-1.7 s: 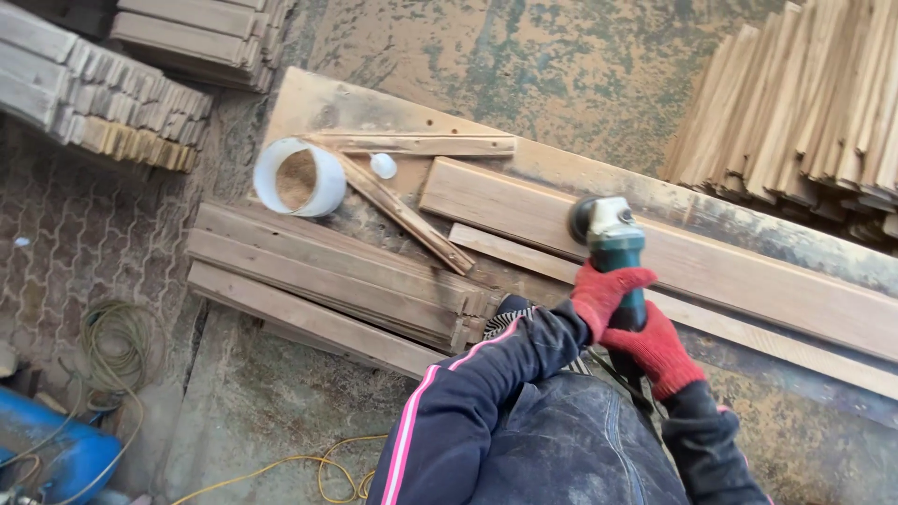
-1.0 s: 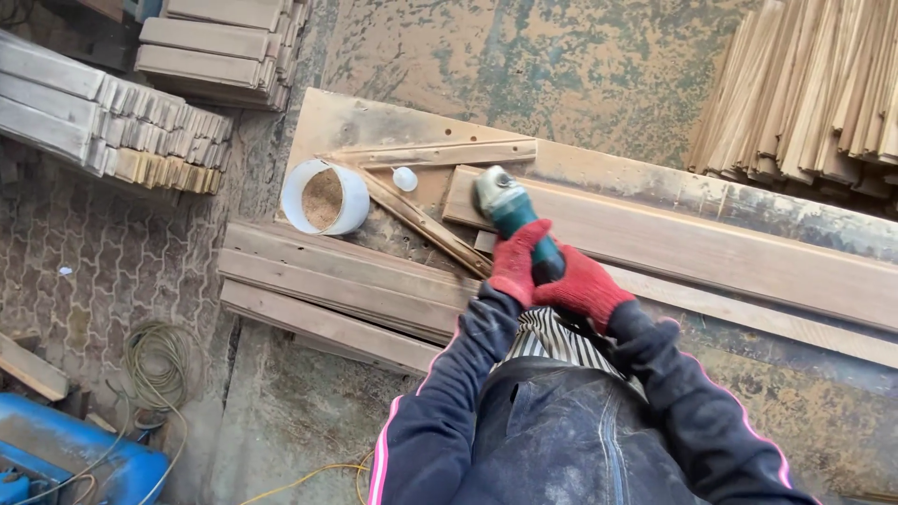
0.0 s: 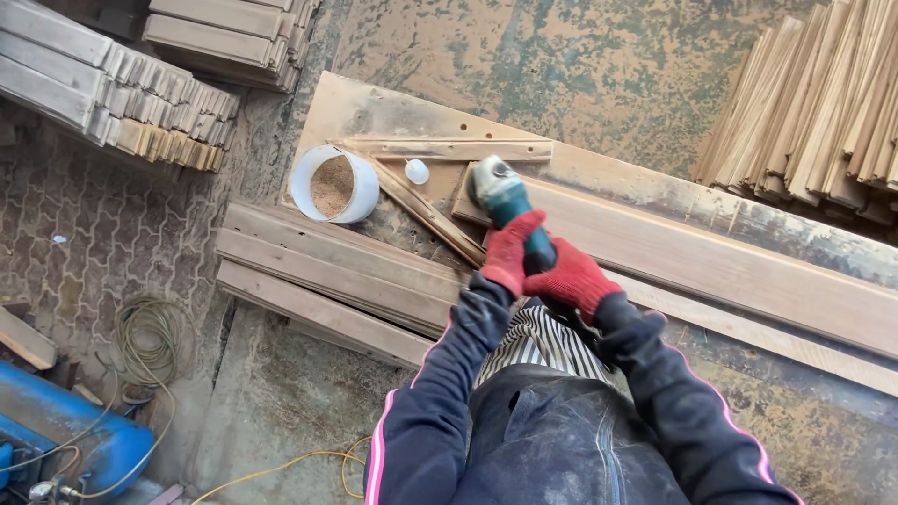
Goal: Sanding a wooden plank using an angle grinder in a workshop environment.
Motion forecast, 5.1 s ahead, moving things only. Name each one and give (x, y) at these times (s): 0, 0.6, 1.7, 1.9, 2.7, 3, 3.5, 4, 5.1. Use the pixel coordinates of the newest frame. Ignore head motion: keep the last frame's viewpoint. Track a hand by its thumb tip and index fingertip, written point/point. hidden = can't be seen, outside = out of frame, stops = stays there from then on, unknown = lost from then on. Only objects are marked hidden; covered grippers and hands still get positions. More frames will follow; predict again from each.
teal angle grinder: (512, 210) (685, 266) (532, 213) (656, 253) (668, 286) (747, 311) (757, 338) (689, 297) (728, 283)
left hand: (538, 212)/(520, 214) (727, 293)/(690, 273) (563, 223)/(543, 220) (699, 278)/(666, 260) (714, 312)/(673, 291) (769, 335)/(737, 313) (773, 361)/(748, 338) (735, 326)/(692, 301) (777, 301)/(726, 284)
right hand: (509, 295)/(536, 257) (638, 349)/(669, 329) (531, 296)/(560, 263) (619, 337)/(652, 312) (648, 371)/(673, 336) (699, 376)/(720, 359) (709, 400)/(731, 375) (665, 382)/(688, 345) (714, 371)/(734, 344)

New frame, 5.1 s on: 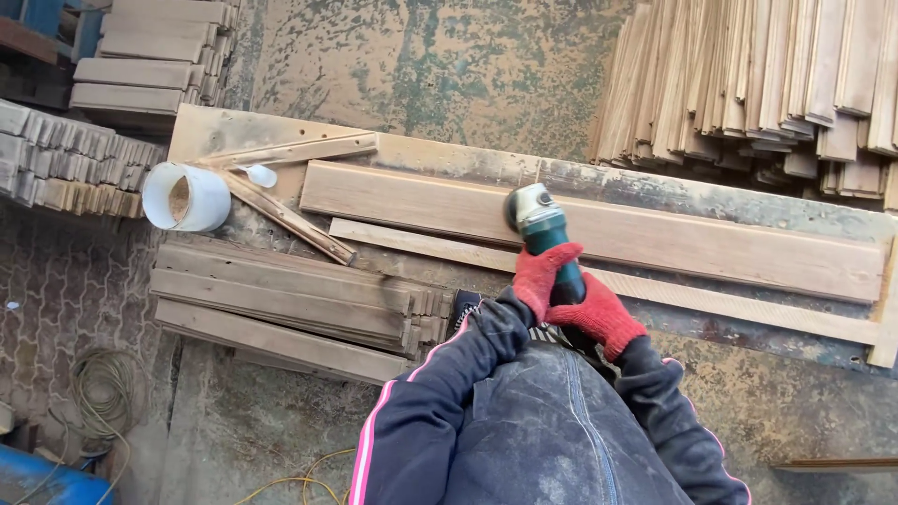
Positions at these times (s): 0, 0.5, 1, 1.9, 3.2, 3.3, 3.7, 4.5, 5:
teal angle grinder: (546, 237) (594, 240) (546, 238) (553, 227) (452, 233) (471, 233) (633, 248) (516, 247) (613, 268)
left hand: (584, 245)/(557, 240) (618, 261)/(595, 246) (585, 251)/(560, 241) (595, 241)/(569, 233) (492, 237)/(472, 237) (509, 239)/(488, 237) (662, 276)/(633, 256) (553, 263)/(526, 255) (630, 296)/(609, 272)
right hand: (538, 318)/(565, 293) (557, 319)/(588, 305) (532, 322)/(562, 299) (538, 314)/(567, 286) (447, 311)/(475, 283) (462, 311)/(490, 284) (595, 325)/(623, 310) (502, 327)/(533, 301) (569, 335)/(600, 327)

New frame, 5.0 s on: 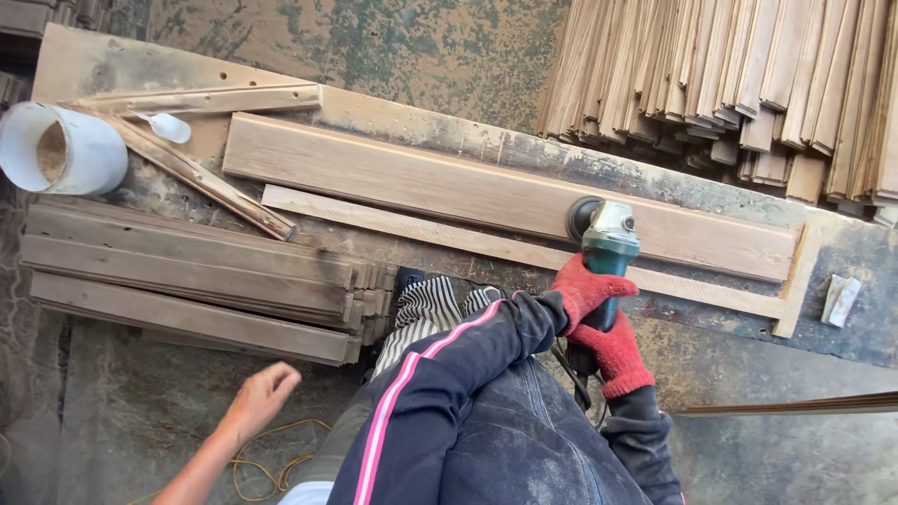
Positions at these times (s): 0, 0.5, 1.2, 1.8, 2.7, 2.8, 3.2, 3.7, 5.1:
teal angle grinder: (606, 258) (573, 244) (555, 246) (559, 234) (594, 242) (582, 235) (529, 223) (599, 231) (591, 249)
left hand: (632, 291)/(604, 263) (614, 271)/(577, 251) (598, 278)/(565, 256) (590, 264)/(564, 239) (618, 273)/(590, 248) (612, 267)/(583, 242) (575, 242)/(541, 225) (635, 264)/(603, 239) (623, 281)/(592, 257)
right hand: (559, 324)/(585, 314) (548, 325)/(571, 301) (520, 328)/(547, 303) (509, 301)/(538, 290) (541, 302)/(567, 296) (533, 301)/(559, 291) (504, 304)/(533, 285) (548, 300)/(574, 288) (547, 321)/(575, 309)

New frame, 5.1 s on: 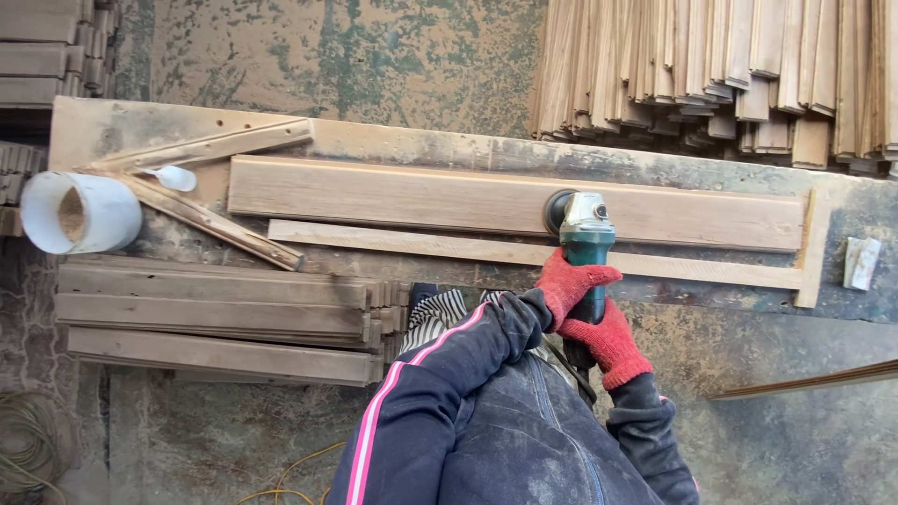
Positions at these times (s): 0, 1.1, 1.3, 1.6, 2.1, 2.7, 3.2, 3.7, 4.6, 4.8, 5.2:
teal angle grinder: (586, 248) (518, 234) (469, 236) (529, 233) (542, 225) (520, 220) (510, 221) (488, 217) (407, 217) (462, 208) (539, 223)
left hand: (620, 277)/(588, 256) (545, 258)/(520, 237) (508, 253)/(481, 240) (564, 258)/(538, 237) (577, 251)/(551, 231) (559, 245)/(535, 227) (545, 243)/(519, 228) (524, 234)/(500, 222) (450, 221)/(427, 219) (498, 223)/(477, 212) (565, 248)/(542, 231)
right hand: (551, 323)/(579, 308) (488, 313)/(515, 296) (455, 324)/(484, 296) (497, 314)/(525, 294) (509, 303)/(538, 285) (488, 300)/(518, 284) (478, 302)/(509, 280) (468, 304)/(496, 275) (409, 300)/(434, 267) (447, 298)/(476, 270) (511, 306)/(538, 289)

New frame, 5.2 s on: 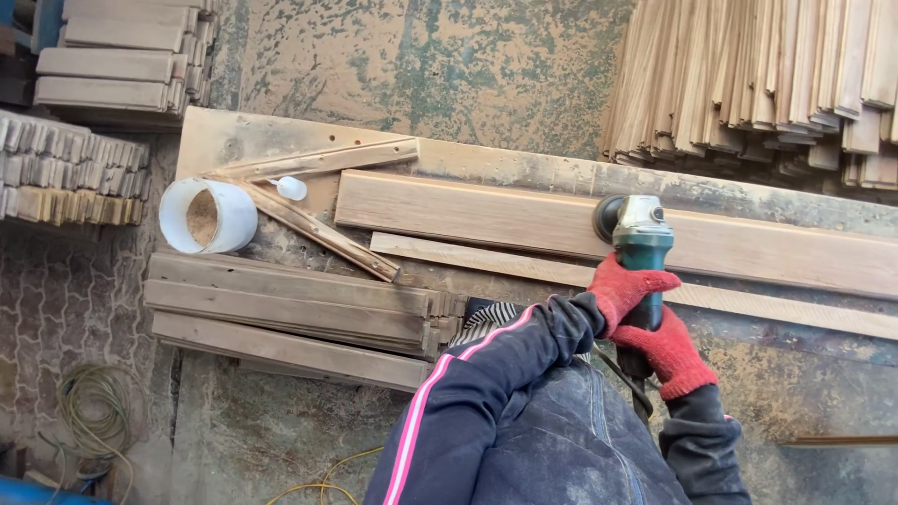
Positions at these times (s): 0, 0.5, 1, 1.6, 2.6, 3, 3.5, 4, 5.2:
teal angle grinder: (641, 254) (452, 228) (362, 207) (526, 237) (473, 233) (524, 256) (358, 222) (361, 230) (524, 255)
left hand: (677, 284)/(644, 262) (489, 235)/(469, 232) (395, 208)/(384, 212) (556, 255)/(533, 242) (506, 247)/(488, 238) (553, 274)/(531, 260) (393, 221)/(379, 221) (396, 224)/(383, 226) (578, 274)/(538, 260)
right hand: (602, 333)/(628, 318) (447, 318)/(475, 282) (369, 286)/(398, 253) (511, 327)/(537, 300) (463, 324)/(490, 289) (512, 346)/(536, 311) (378, 308)/(401, 268) (369, 309)/(395, 271) (515, 339)/(540, 308)

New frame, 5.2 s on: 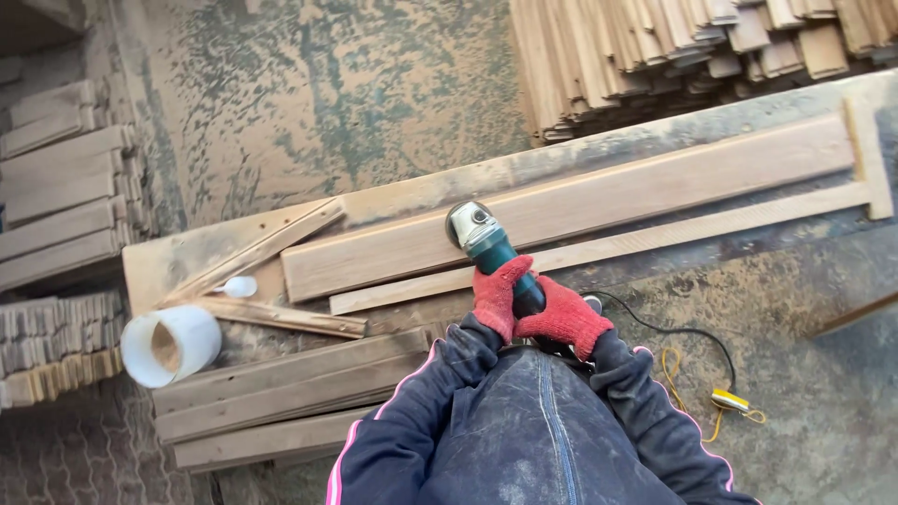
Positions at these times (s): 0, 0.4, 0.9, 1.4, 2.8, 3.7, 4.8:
teal angle grinder: (492, 252) (655, 221) (662, 213) (673, 206) (678, 205) (550, 229) (498, 256)
left hand: (547, 253)/(510, 252) (706, 248)/(665, 230) (714, 224)/(669, 218) (720, 223)/(673, 215) (727, 225)/(682, 212) (597, 233)/(564, 229) (544, 258)/(513, 256)
right hand: (510, 334)/(526, 296) (638, 303)/(655, 281) (670, 300)/(673, 265) (665, 291)/(678, 268) (656, 287)/(672, 267) (568, 308)/(578, 274) (518, 337)/(529, 291)

